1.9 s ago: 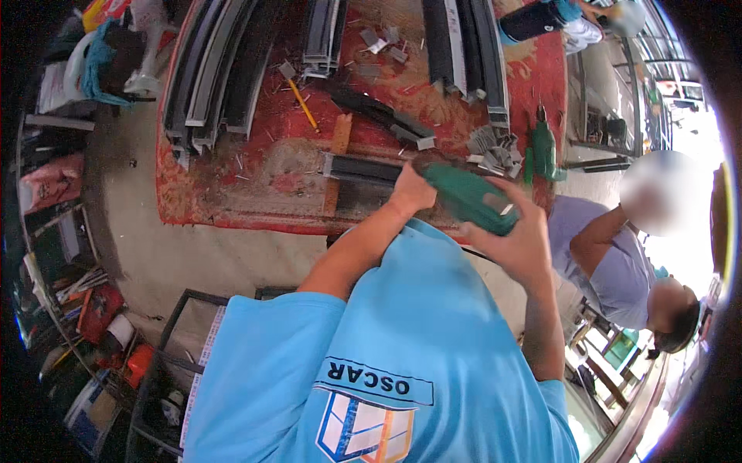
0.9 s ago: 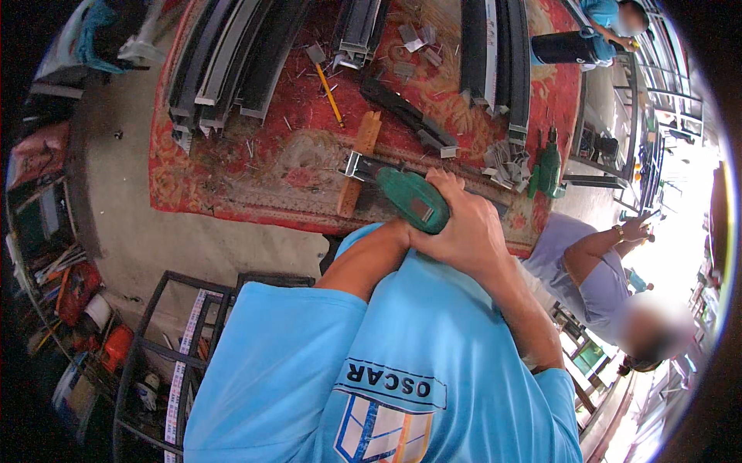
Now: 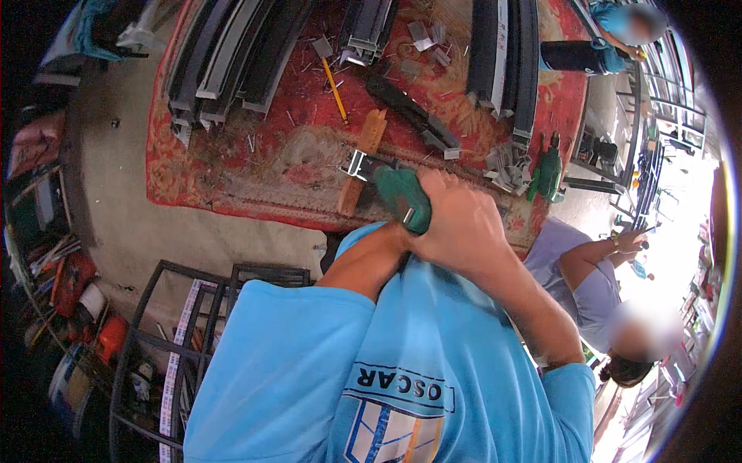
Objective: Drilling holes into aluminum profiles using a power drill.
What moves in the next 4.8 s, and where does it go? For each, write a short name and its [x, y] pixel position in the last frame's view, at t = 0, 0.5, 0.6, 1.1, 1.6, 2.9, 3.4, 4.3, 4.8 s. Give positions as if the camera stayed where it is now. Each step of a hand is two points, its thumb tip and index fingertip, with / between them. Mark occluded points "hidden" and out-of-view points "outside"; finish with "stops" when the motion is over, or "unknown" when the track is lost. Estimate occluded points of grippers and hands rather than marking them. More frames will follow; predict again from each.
green power drill: [402, 197] [391, 198] [399, 175] [416, 210] [406, 219] [388, 214] [387, 212] [542, 254] [557, 265]
dark aluminum profile: [427, 183] [426, 183] [425, 183] [426, 182] [426, 182] [427, 182] [426, 179] [420, 178] [429, 129]
left hand: [451, 198]/[451, 192] [450, 203]/[450, 197] [450, 203]/[450, 196] [447, 196]/[447, 190] [449, 192]/[450, 188] [446, 203]/[447, 198] [436, 226]/[437, 220] [433, 187]/[438, 177] [427, 140]/[410, 95]
right hand: [414, 224]/[427, 186] [405, 225]/[417, 176] [411, 211]/[426, 170] [421, 235]/[435, 193] [413, 245]/[424, 202] [402, 236]/[414, 195] [400, 240]/[407, 198] [531, 286]/[549, 241] [554, 291]/[560, 258]

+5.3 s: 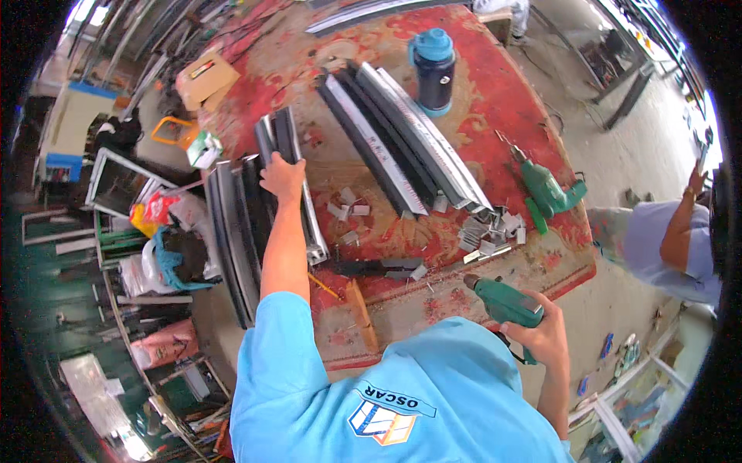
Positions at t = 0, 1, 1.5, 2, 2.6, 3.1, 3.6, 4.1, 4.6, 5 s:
green power drill: [507, 303] [491, 307] [495, 318] [487, 320] [484, 318] [498, 323] [503, 312] [524, 327] [537, 360] [540, 359]
dark aluminum profile: [288, 168] [308, 172] stops
dark aluminum profile with white strip: [372, 144] [372, 144] [367, 144] [353, 146] [365, 144] [358, 151] [362, 148] [347, 242] [432, 310] [426, 302]
left hand: [302, 165]/[277, 159] [356, 141]/[333, 143] [383, 150]/[362, 146] [363, 155]/[341, 144] [376, 154]/[348, 145] [378, 161]/[352, 155] [372, 144]/[368, 147] [357, 260]/[328, 230] [421, 311]/[430, 288] [426, 305]/[427, 278]
right hand: [504, 328]/[517, 296] [487, 331]/[503, 299] [491, 343]/[507, 309] [482, 344]/[495, 314] [476, 342]/[490, 316] [489, 349]/[506, 315] [497, 336]/[516, 306] [516, 353]/[532, 322] [535, 382]/[547, 348] [535, 381]/[552, 348]

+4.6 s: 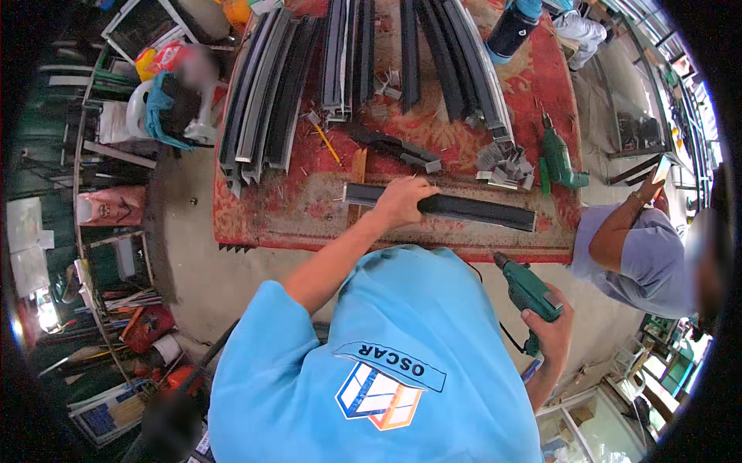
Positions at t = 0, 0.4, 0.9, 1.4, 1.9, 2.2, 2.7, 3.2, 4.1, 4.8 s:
green power drill: [529, 292] [532, 292] [541, 255] [535, 247] [533, 248] [532, 247] [532, 246] [533, 243] [532, 238] [542, 235]
left hand: [418, 213]/[436, 192] [420, 215]/[432, 188] [445, 223]/[449, 199] stops
right hand: [523, 314]/[539, 285] [525, 312]/[543, 287] [534, 268]/[553, 254] [530, 260]/[546, 245] [527, 264]/[543, 249] [526, 262]/[543, 247] [527, 260]/[542, 246] [527, 258]/[542, 239] [529, 254]/[542, 235] [538, 252]/[555, 235]

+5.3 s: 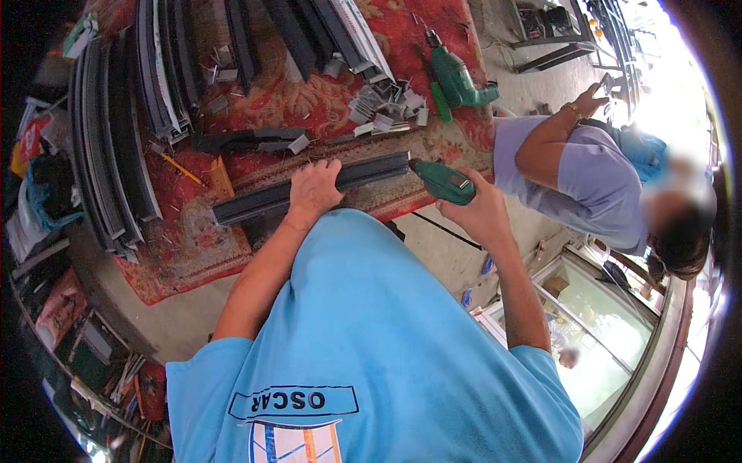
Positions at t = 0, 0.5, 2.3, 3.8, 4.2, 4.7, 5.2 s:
green power drill: [444, 182] [445, 181] [446, 157] [453, 232] [463, 230] [462, 213] [446, 198]
dark aluminum profile with white strip: [314, 186] [314, 186] [314, 188] [295, 199] [320, 197] [317, 204] [316, 202]
left hand: [337, 191]/[334, 169] [337, 191]/[334, 168] [337, 189]/[334, 169] [271, 184]/[279, 183] [294, 186]/[309, 187] [326, 210]/[312, 193] [339, 212]/[328, 184]
right hand: [443, 204]/[459, 172] [444, 203]/[461, 172] [447, 177]/[455, 152] [449, 251]/[460, 222] [459, 249]/[474, 218] [457, 232]/[473, 204] [442, 217]/[457, 190]

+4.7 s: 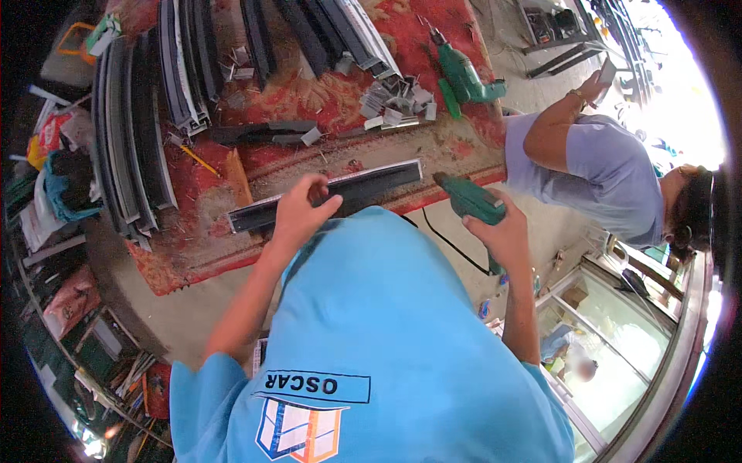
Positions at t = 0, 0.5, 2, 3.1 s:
green power drill: [473, 201] [456, 186] [450, 183] [433, 171]
left hand: [337, 201]/[324, 186] [352, 207]/[340, 180] [354, 205]/[344, 181] [351, 206]/[339, 186]
right hand: [468, 219]/[484, 192] [453, 205]/[468, 179] [449, 203]/[465, 180] [431, 191]/[448, 167]

